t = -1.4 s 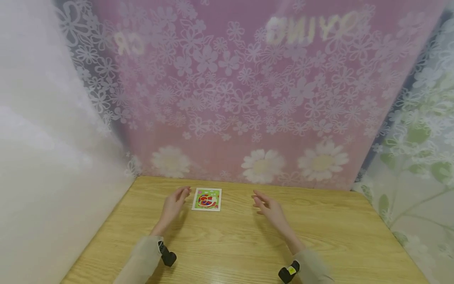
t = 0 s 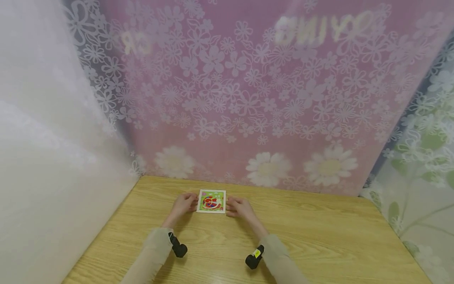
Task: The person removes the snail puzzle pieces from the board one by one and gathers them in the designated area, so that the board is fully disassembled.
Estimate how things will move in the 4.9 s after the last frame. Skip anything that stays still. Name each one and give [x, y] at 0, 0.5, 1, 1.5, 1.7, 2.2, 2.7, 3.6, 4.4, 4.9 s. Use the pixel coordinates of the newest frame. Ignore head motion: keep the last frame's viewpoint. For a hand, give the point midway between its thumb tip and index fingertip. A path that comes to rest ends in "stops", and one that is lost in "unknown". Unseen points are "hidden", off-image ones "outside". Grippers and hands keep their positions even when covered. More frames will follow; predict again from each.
square snail puzzle board: [211, 201] [213, 204] [218, 207] [223, 209] [226, 210] [230, 211] [235, 213] [246, 217] [252, 221] [254, 225]
green puzzle piece with pink spot: [204, 194] [206, 196] [210, 199] [216, 201] [218, 202] [222, 202] [227, 205] [237, 207] [243, 212] [245, 215]
green puzzle piece with white marks: [212, 195] [214, 197] [218, 200] [224, 202] [226, 203] [231, 203] [236, 206] [246, 209] [252, 213] [254, 217]
left hand: [201, 195] [203, 197] [207, 200] [213, 202] [215, 203] [220, 204] [225, 206] [234, 209] [241, 214] [243, 217]
right hand: [234, 199] [235, 201] [239, 204] [245, 208] [247, 208] [251, 210] [257, 212] [268, 217] [276, 221] [278, 224]

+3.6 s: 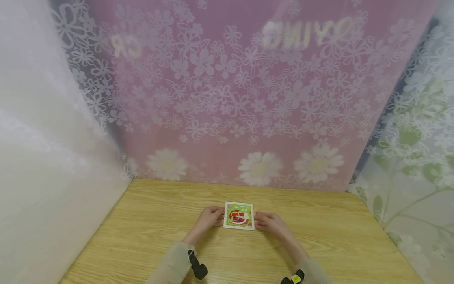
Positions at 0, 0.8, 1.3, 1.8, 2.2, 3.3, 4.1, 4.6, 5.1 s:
square snail puzzle board: [239, 215] [245, 220] [247, 223] [248, 226] [249, 230] [249, 236] stops
green puzzle piece with pink spot: [231, 207] [237, 211] [238, 214] [238, 217] [239, 220] [239, 226] stops
green puzzle piece with white marks: [239, 208] [245, 212] [247, 215] [247, 218] [248, 221] [248, 227] stops
left hand: [228, 209] [234, 213] [236, 216] [237, 220] [237, 223] [237, 229] [236, 231] [231, 223] [230, 215]
right hand: [260, 214] [268, 218] [270, 221] [271, 224] [272, 228] [273, 235] [273, 236] [274, 225] [258, 231]

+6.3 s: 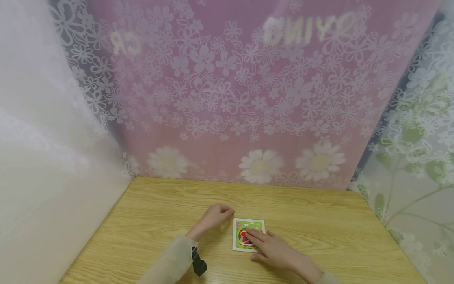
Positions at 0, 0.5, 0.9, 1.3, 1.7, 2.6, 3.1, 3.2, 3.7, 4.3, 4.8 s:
left hand: [239, 211] [240, 213] [242, 216] [243, 217] [243, 217] [244, 215] [244, 214] [244, 214] [245, 217] [244, 220] [247, 226]

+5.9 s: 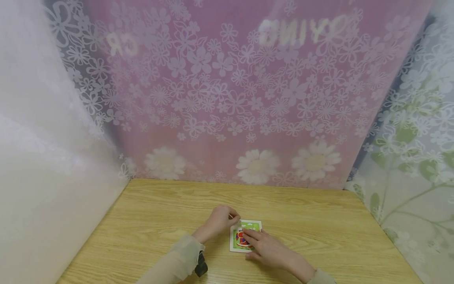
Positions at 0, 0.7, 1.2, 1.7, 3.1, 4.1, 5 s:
green puzzle piece with pink spot: [238, 223] [233, 222] [229, 220] [218, 215] [179, 208] [171, 214] [171, 216]
left hand: [244, 218] [238, 219] [234, 215] [223, 211] [182, 206] [174, 214] [176, 204]

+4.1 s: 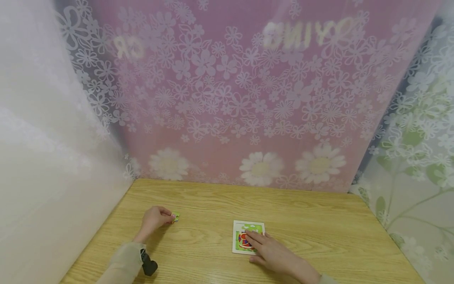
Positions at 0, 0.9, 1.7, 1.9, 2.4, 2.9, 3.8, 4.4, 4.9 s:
left hand: [178, 217] [179, 207] [201, 204] [208, 205] [226, 207] [240, 211] [247, 222] stops
right hand: [251, 246] [251, 246] [256, 244] [259, 245] [261, 247] stops

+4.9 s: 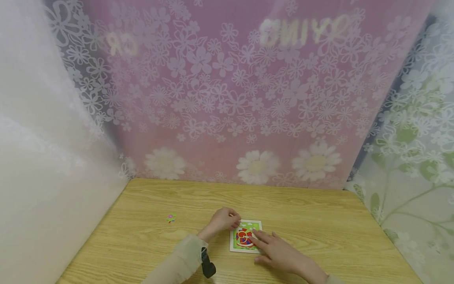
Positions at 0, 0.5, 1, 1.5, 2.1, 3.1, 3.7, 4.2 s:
green puzzle piece with white marks: [246, 226] [246, 226] [246, 226] [247, 226] [246, 219] [232, 214] [205, 214] [193, 217]
left hand: [245, 218] [246, 220] [247, 221] [249, 221] [247, 215] [232, 210] [206, 211] [194, 213]

